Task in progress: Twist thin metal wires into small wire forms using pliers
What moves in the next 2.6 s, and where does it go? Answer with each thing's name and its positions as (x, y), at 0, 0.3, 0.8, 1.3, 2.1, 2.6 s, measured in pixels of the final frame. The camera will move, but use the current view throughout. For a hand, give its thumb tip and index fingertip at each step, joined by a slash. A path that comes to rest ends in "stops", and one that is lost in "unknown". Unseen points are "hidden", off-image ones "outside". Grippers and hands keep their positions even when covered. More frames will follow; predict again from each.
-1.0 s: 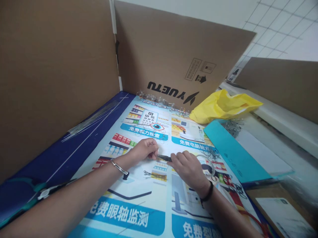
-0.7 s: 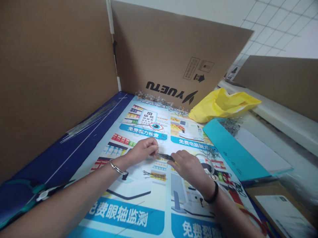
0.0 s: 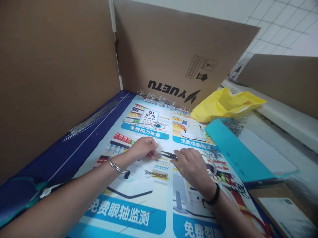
yellow-handled pliers: (173, 157) (169, 160) (168, 161) (167, 162) (169, 161) (172, 165)
small twisted wire form: (158, 151) (157, 156) (156, 157) (156, 157) (159, 157) (162, 159)
left hand: (158, 145)/(156, 149) (159, 149)/(157, 151) (160, 151)/(157, 154) (160, 153)/(157, 155) (161, 151)/(159, 155) (162, 155)/(160, 158)
right hand: (172, 160)/(174, 152) (173, 163)/(170, 155) (174, 162)/(169, 156) (174, 163)/(168, 157) (168, 165)/(170, 161) (169, 168)/(171, 167)

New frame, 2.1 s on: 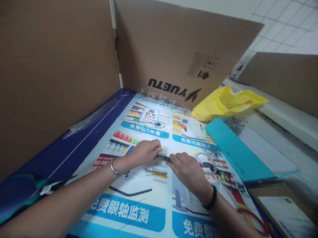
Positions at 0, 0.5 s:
right hand: (168, 164)/(170, 159) (169, 166)/(171, 166)

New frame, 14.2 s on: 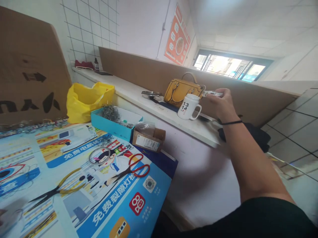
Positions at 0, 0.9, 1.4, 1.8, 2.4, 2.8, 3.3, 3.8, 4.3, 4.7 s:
small twisted wire form: hidden (6, 212) (9, 213) (11, 217) (9, 223) (22, 230) (24, 226) (15, 216) (11, 214) (5, 215)

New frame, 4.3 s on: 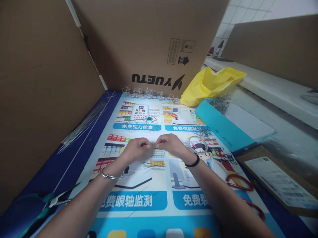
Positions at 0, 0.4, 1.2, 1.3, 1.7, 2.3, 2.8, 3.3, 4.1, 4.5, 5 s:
small twisted wire form: (153, 145) (153, 144) (152, 144) (152, 144) (151, 145) (151, 145) (151, 143) (145, 142) (155, 156) (157, 154) (159, 151)
left hand: (149, 147)/(150, 149) (153, 144)/(150, 146) (152, 143)/(150, 147) (151, 143)/(150, 146) (151, 145)/(149, 146) (152, 146)/(149, 147) (150, 144)/(148, 146) (141, 142)/(142, 142) (150, 158)/(151, 161) (149, 157)/(150, 161) (154, 154)/(154, 157)
right hand: (157, 146)/(157, 147) (155, 143)/(156, 143) (154, 144)/(155, 144) (154, 144)/(155, 145) (153, 145)/(154, 146) (152, 145)/(154, 145) (154, 143)/(155, 145) (168, 163)/(167, 167) (170, 163)/(170, 167) (169, 158)/(170, 163) (162, 151)/(164, 156)

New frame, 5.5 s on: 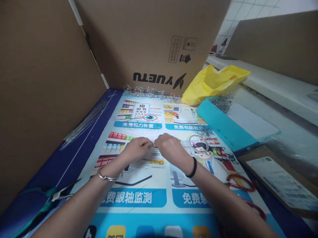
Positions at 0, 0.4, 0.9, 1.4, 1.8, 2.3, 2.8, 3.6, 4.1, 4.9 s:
small twisted wire form: (154, 144) (152, 144) (155, 145) (156, 145) (156, 145) (155, 145) (155, 145) (152, 144) (141, 137) (144, 139)
left hand: (151, 144)/(152, 150) (152, 141)/(152, 150) (146, 149)/(149, 153) (148, 148)/(150, 150) (148, 146)/(150, 149) (156, 145)/(154, 147) (157, 144)/(152, 148) (153, 142)/(150, 145) (138, 137)/(137, 139) (140, 138)/(141, 141)
right hand: (160, 145)/(159, 148) (158, 146)/(158, 148) (161, 149)/(161, 152) (162, 148)/(162, 154) (159, 148)/(158, 150) (156, 143)/(157, 145) (155, 143)/(157, 145) (154, 142)/(154, 143) (166, 162)/(164, 166) (169, 157)/(170, 161)

